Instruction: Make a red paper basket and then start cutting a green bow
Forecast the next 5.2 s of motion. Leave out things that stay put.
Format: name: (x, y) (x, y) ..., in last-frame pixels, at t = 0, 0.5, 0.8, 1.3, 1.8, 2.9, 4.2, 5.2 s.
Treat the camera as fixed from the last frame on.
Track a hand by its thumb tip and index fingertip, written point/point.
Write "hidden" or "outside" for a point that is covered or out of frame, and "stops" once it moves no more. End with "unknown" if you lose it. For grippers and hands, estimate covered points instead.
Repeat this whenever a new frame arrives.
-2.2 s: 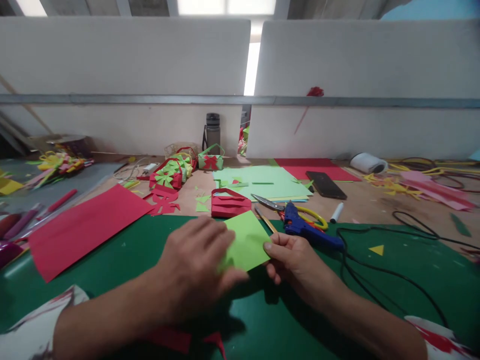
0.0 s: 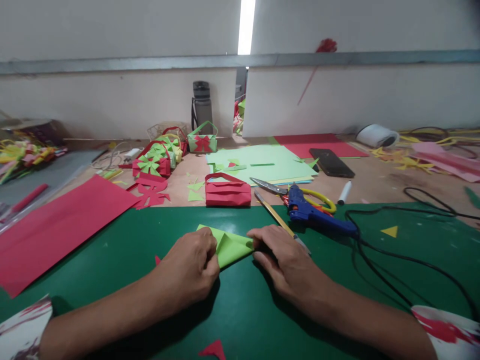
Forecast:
lime green folded paper: (227, 247) (223, 253) (222, 251) (225, 254) (226, 254) (227, 254) (225, 268) (224, 257)
left hand: (211, 255)/(206, 262) (206, 263)/(212, 252) (206, 269)/(220, 270) (209, 259)/(218, 269) (209, 263)/(219, 267) (211, 261)/(224, 259) (212, 284)/(209, 305) (211, 262)/(213, 273)
right hand: (258, 252)/(246, 245) (248, 248)/(252, 260) (249, 251)/(250, 260) (256, 254)/(262, 264) (256, 249)/(261, 262) (261, 251)/(262, 265) (254, 274)/(250, 281) (252, 256)/(259, 272)

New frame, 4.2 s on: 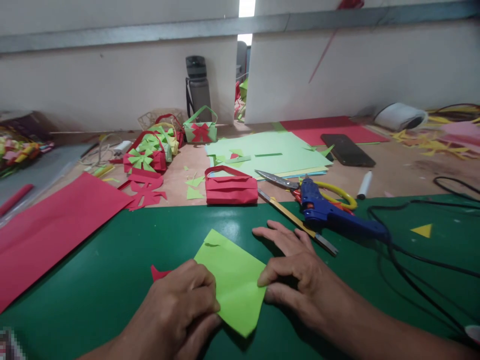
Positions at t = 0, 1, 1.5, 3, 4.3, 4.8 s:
lime green folded paper: (231, 280) (230, 266) (230, 266) (234, 261) (219, 278) (222, 269)
left hand: (216, 304)/(214, 329) (214, 274)/(217, 286) (216, 272)/(224, 280) (228, 302)/(241, 293) (173, 347)/(186, 331) outside/(264, 317)
right hand: (265, 285)/(261, 294) (261, 264)/(270, 283) (260, 264)/(270, 282) (279, 261)/(276, 272) (270, 321)/(271, 300) (270, 320)/(275, 303)

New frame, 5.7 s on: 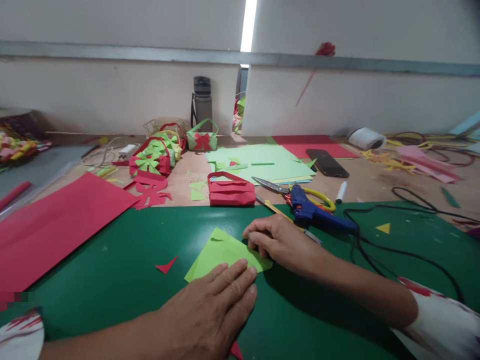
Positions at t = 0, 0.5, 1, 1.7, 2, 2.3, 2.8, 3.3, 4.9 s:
lime green folded paper: (226, 254) (227, 252) (230, 225) (225, 212) (229, 215) (225, 216) (225, 221) (218, 214) (230, 214)
left hand: (248, 357)/(263, 299) (240, 335)/(263, 295) (240, 320)/(240, 324) (238, 220)/(246, 231) (227, 218)/(233, 220) (245, 229)/(247, 246) (235, 227)/(243, 247) (242, 228)/(244, 249) (254, 230)/(252, 247)
right hand: (252, 238)/(247, 247) (253, 245)/(253, 251) (251, 241)/(267, 249) (252, 246)/(258, 257) (255, 251)/(265, 262) (255, 253)/(264, 264) (258, 255)/(267, 268) (305, 208)/(301, 217) (316, 198)/(312, 186)

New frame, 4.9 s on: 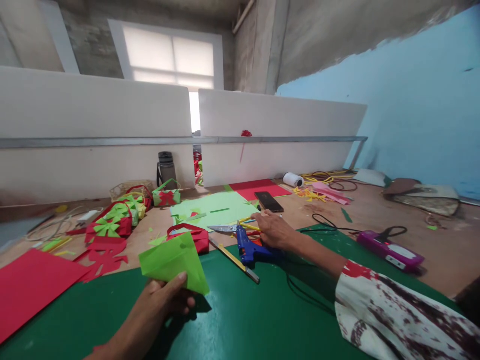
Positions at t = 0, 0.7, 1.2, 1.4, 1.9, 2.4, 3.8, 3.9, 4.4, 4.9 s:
lime green folded paper: (175, 262) (152, 249) (109, 230) (111, 229) (119, 232) (132, 229) (135, 231) (135, 231) (136, 231) (143, 238)
scissors with red and yellow handles: (235, 230) (212, 232) (201, 258) (198, 267) (194, 274) (196, 271) (200, 268) (201, 269) (198, 269) (196, 268)
left hand: (193, 272)/(196, 290) (169, 255)/(178, 265) (133, 235)/(138, 242) (134, 233)/(142, 233) (144, 236)/(156, 236) (156, 232)/(168, 232) (158, 234)/(170, 236) (157, 235)/(171, 241) (158, 237)/(164, 259) (161, 244)/(167, 272)
right hand: (254, 233)/(251, 224) (228, 269)/(222, 249) (201, 297)/(190, 265) (195, 311)/(185, 277) (184, 313)/(184, 283) (188, 292)/(189, 284) (192, 290)/(193, 285) (193, 292)/(194, 286) (191, 294)/(186, 285) (191, 298)/(186, 281)

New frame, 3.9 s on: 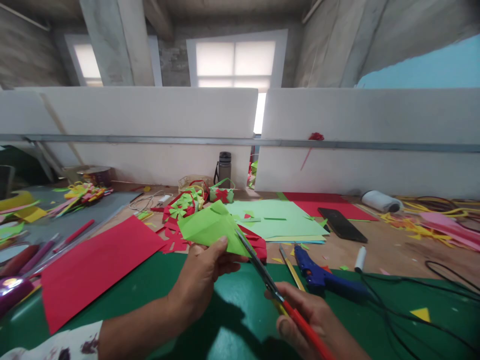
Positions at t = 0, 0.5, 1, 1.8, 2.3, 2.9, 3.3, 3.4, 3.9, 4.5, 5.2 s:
lime green folded paper: (213, 227) (215, 228) (221, 237) (222, 239) (223, 241) (226, 245) (227, 247) (227, 248) (228, 248) (225, 230) (236, 248)
scissors with red and yellow handles: (273, 288) (274, 289) (273, 288) (274, 292) (274, 291) (275, 295) (275, 296) (275, 296) (278, 297) (277, 290) (282, 302)
left hand: (232, 237)/(243, 247) (235, 240)/(238, 264) (238, 248)/(244, 280) (240, 251)/(246, 285) (240, 253)/(247, 292) (244, 257)/(250, 302) (243, 258)/(250, 306) (242, 259)/(250, 306) (243, 258)/(249, 290) (233, 235)/(234, 243) (243, 260)/(244, 265)
right hand: (269, 314)/(260, 303) (275, 319)/(255, 299) (278, 326)/(255, 295) (274, 322)/(258, 299) (279, 321)/(260, 295) (282, 320)/(257, 301) (278, 319)/(259, 309) (278, 320)/(261, 307) (275, 322)/(263, 313) (289, 322)/(268, 315) (296, 340)/(267, 323)

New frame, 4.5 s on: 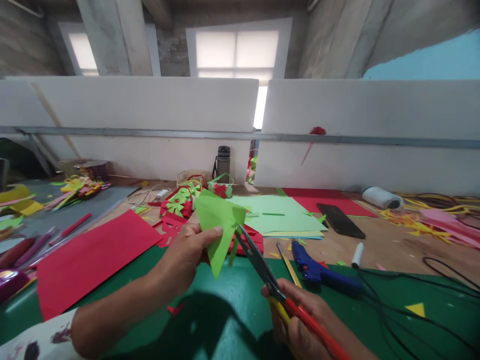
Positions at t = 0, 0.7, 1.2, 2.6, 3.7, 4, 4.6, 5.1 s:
lime green folded paper: (220, 224) (231, 242) (232, 242) (231, 241) (231, 242) stops
scissors with red and yellow handles: (272, 285) (277, 297) stops
left hand: (229, 230)/(229, 238) (237, 255)/(239, 260) (236, 254)/(240, 259) (235, 253)/(234, 263) (237, 254)/(235, 265) (237, 255)/(233, 268) (236, 256)/(235, 264) (234, 233)/(233, 250)
right hand: (282, 317)/(262, 309) (289, 335)/(261, 317) (289, 345)/(260, 316) (286, 340)/(263, 317) (280, 330)/(267, 327) (281, 328)/(266, 327) (281, 329)/(264, 323) (271, 341)/(263, 326)

